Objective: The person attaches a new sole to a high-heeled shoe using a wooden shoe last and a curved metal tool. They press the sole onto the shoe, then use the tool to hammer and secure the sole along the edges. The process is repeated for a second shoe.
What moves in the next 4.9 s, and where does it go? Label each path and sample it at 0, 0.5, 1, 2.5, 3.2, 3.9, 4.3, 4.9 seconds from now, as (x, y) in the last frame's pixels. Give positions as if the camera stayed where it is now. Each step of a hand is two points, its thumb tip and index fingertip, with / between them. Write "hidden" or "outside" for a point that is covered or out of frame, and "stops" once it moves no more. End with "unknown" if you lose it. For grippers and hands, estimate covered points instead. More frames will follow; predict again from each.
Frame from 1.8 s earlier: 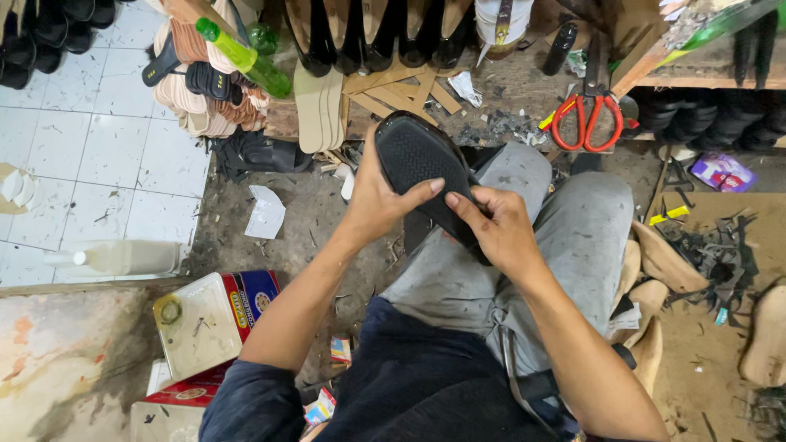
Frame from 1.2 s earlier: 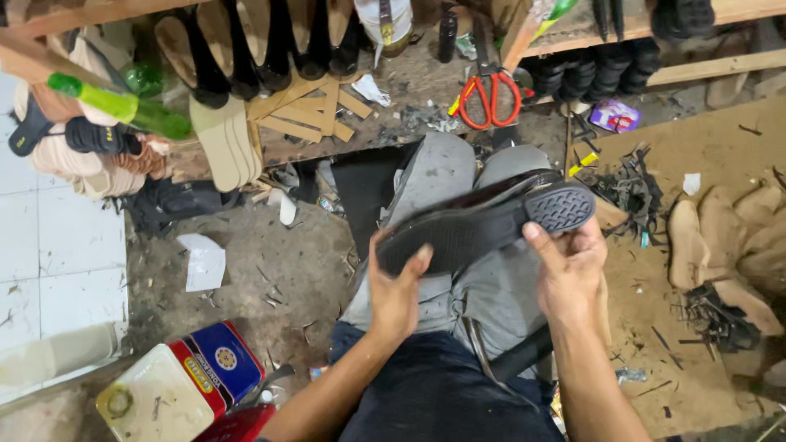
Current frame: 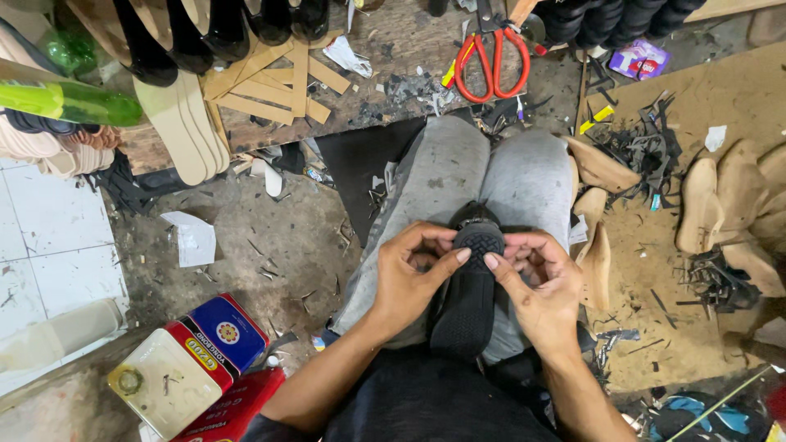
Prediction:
black shoe with sole on wooden last: (468, 285) (468, 274) (465, 284) (465, 265) (438, 245) (426, 228) (427, 223) (432, 223)
left hand: (464, 255)/(456, 237) (466, 241)/(454, 226) (468, 249)/(450, 203) (466, 299)/(473, 255) (446, 276)/(438, 244) (424, 242)/(401, 220) (437, 254)/(430, 215) (474, 250)/(476, 209)
right hand: (491, 259)/(504, 241) (488, 248)/(504, 230) (481, 255)/(524, 184) (470, 274)/(506, 260) (455, 259)/(475, 244) (449, 243)/(476, 228) (456, 249)/(463, 237) (492, 242)/(507, 232)

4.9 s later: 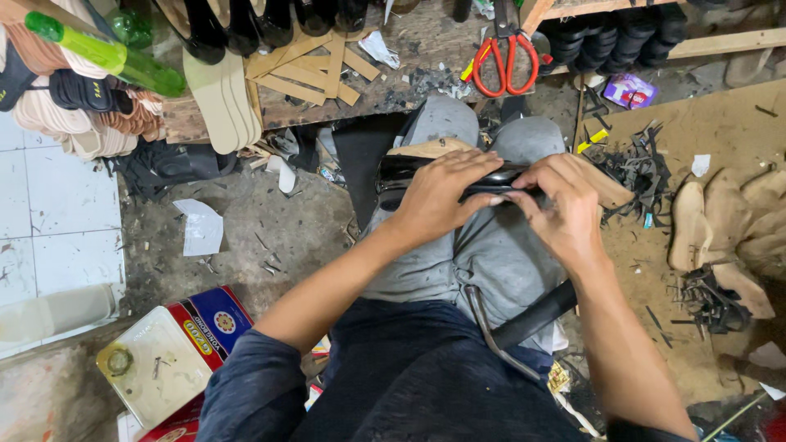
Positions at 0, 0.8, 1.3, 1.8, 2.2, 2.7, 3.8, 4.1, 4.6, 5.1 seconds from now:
black shoe with sole on wooden last: (454, 176) (461, 177) (460, 176) (461, 177) (474, 174) (504, 174) (481, 181) (471, 181) (464, 171) (477, 167)
left hand: (492, 200)/(496, 162) (512, 196)/(516, 164) (523, 194)/(524, 164) (524, 196)/(524, 164) (537, 176)/(535, 148) (494, 187)/(494, 137) (471, 209)/(466, 169) (450, 199)/(446, 166) (423, 197)/(419, 158) (476, 199)/(468, 183)
right hand: (508, 196)/(523, 183) (532, 199)/(549, 180) (532, 193)/(554, 171) (530, 198)/(536, 172) (532, 183)/(553, 138) (496, 192)/(532, 157) (481, 206)/(495, 192) (464, 210)/(494, 163) (500, 208)/(514, 151) (527, 201)/(532, 150)

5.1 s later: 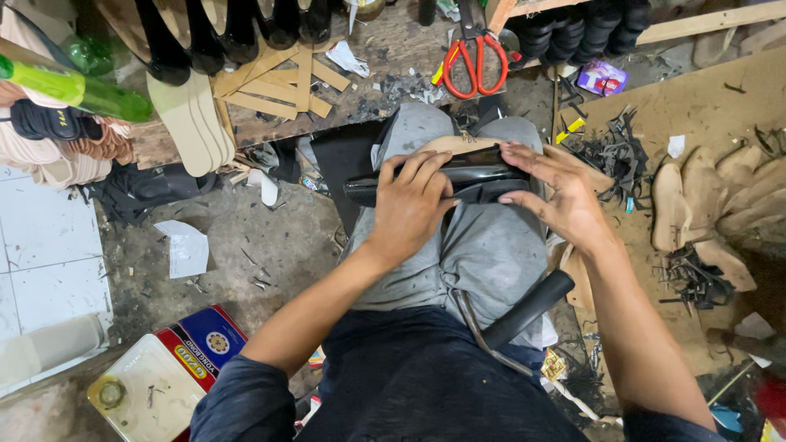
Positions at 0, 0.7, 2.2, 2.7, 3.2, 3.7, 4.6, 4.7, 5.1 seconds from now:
black shoe with sole on wooden last: (452, 174) (452, 177) (443, 174) (450, 175) (446, 177) (441, 186) (436, 191) stops
left hand: (454, 206)/(444, 191) (457, 206)/(443, 191) (454, 196)/(445, 185) (439, 204)/(437, 176) (427, 207)/(422, 196) (406, 216)/(397, 191) (400, 216)/(388, 174) (394, 214)/(386, 176) (383, 203)/(385, 176)
right hand: (503, 205)/(504, 154) (497, 203)/(498, 158) (470, 193)/(480, 180) (472, 193)/(475, 174) (451, 199)/(460, 189) (432, 214)/(439, 188) (412, 209)/(420, 184) stops

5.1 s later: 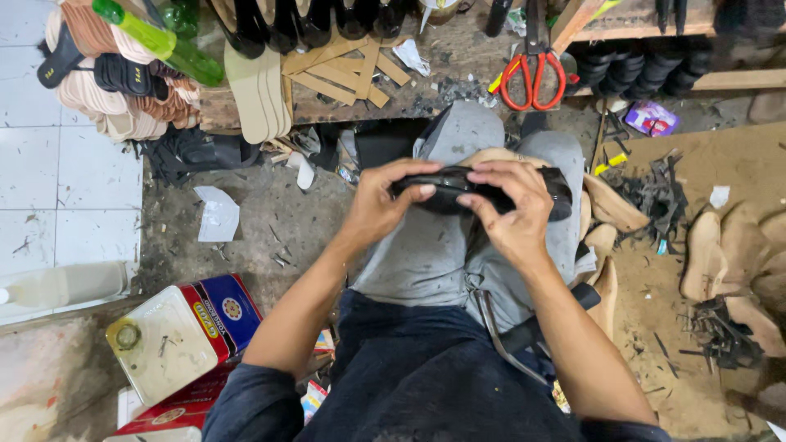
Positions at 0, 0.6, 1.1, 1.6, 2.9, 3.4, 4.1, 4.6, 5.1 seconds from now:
black shoe with sole on wooden last: (481, 185) (475, 189) (481, 204) (479, 230) (468, 231) (471, 226) (471, 236) (535, 160) (540, 189)
curved metal hammer with black handle: (517, 336) (517, 336) (517, 336) (534, 344) (558, 227) (565, 208) (573, 139) (638, 209) (639, 285)
left hand: (431, 187)/(438, 162) (420, 129)/(442, 123) (454, 86)/(532, 92) (493, 126)/(522, 136) (488, 135)/(503, 172) (491, 138)/(506, 175) (494, 146)/(505, 174) (570, 94)/(597, 127) (604, 117)/(628, 162)
right hand: (462, 198)/(476, 175) (499, 234)/(511, 172) (520, 250)/(496, 227) (542, 365)/(524, 333) (522, 192)/(514, 188) (537, 170)/(528, 173) (521, 139)/(515, 141) (634, 202)/(629, 171) (613, 257)/(629, 231)

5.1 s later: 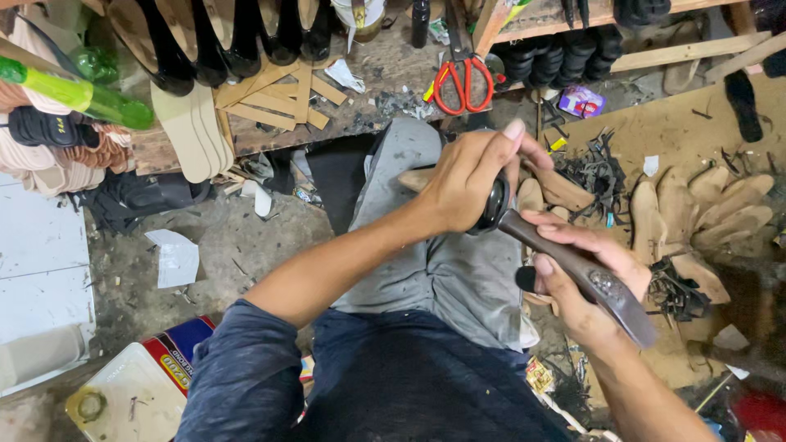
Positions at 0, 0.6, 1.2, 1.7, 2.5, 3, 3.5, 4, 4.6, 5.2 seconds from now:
black shoe with sole on wooden last: (473, 196) (461, 205) (456, 218) (450, 223) (437, 241) (447, 239) (448, 229) (446, 227) (442, 219) (441, 221)
curved metal hammer with black handle: (577, 270) (585, 286) (560, 290) (558, 296) (520, 322) (553, 354) (544, 330) (538, 309) (531, 291) (526, 252)
left hand: (514, 126)/(546, 161) (510, 164)/(529, 199) (508, 188)/(526, 220) (506, 212)/(516, 237) (436, 238)/(422, 212) (460, 249)/(452, 245) (465, 253)/(438, 229) (460, 257)/(438, 230) stops
right hand: (546, 250)/(557, 224) (539, 270)/(539, 245) (531, 277)/(529, 250) (535, 274)/(529, 250) (512, 326)/(508, 300) (513, 347)/(509, 326) (509, 320)/(509, 308) (504, 294)/(506, 282) (499, 270)/(502, 264) (488, 232)/(492, 227)

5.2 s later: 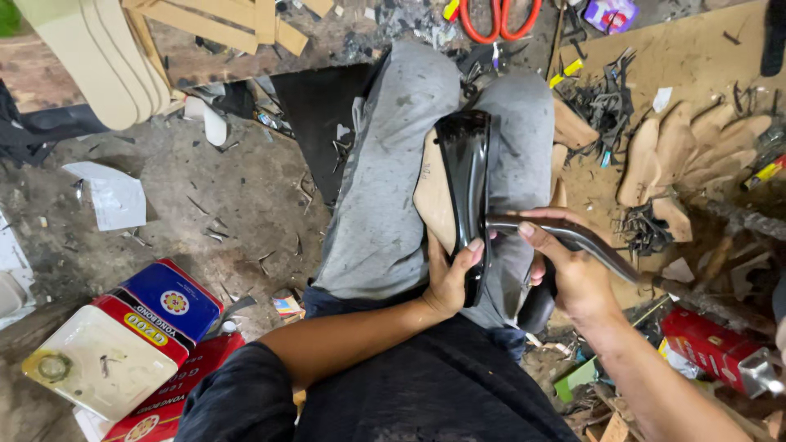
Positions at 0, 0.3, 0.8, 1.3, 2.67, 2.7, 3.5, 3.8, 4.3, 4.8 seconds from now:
black shoe with sole on wooden last: (459, 199) (458, 197) (462, 207) (455, 246) (452, 204) (453, 208) (484, 189) (625, 135) (580, 179) (556, 170)
curved metal hammer with black handle: (559, 249) (551, 225) (549, 203) (545, 247) (559, 199) (557, 199) (479, 346) stops
left hand: (478, 244)/(460, 206) (476, 239)/(461, 202) (479, 254)/(470, 214) (474, 178)/(472, 161) (474, 149)/(475, 138) (474, 149)/(475, 138) (444, 224)/(444, 165) (615, 157)/(620, 51) (573, 244)/(599, 137) (537, 225)/(560, 131)
right hand: (524, 231)/(525, 219) (522, 203)/(524, 191) (536, 190)/(524, 174) (549, 240)/(531, 222) (537, 167)/(528, 158) (537, 168)/(530, 158) (525, 348)/(529, 321) outside (733, 131)/(708, 128) (706, 131)/(682, 111)

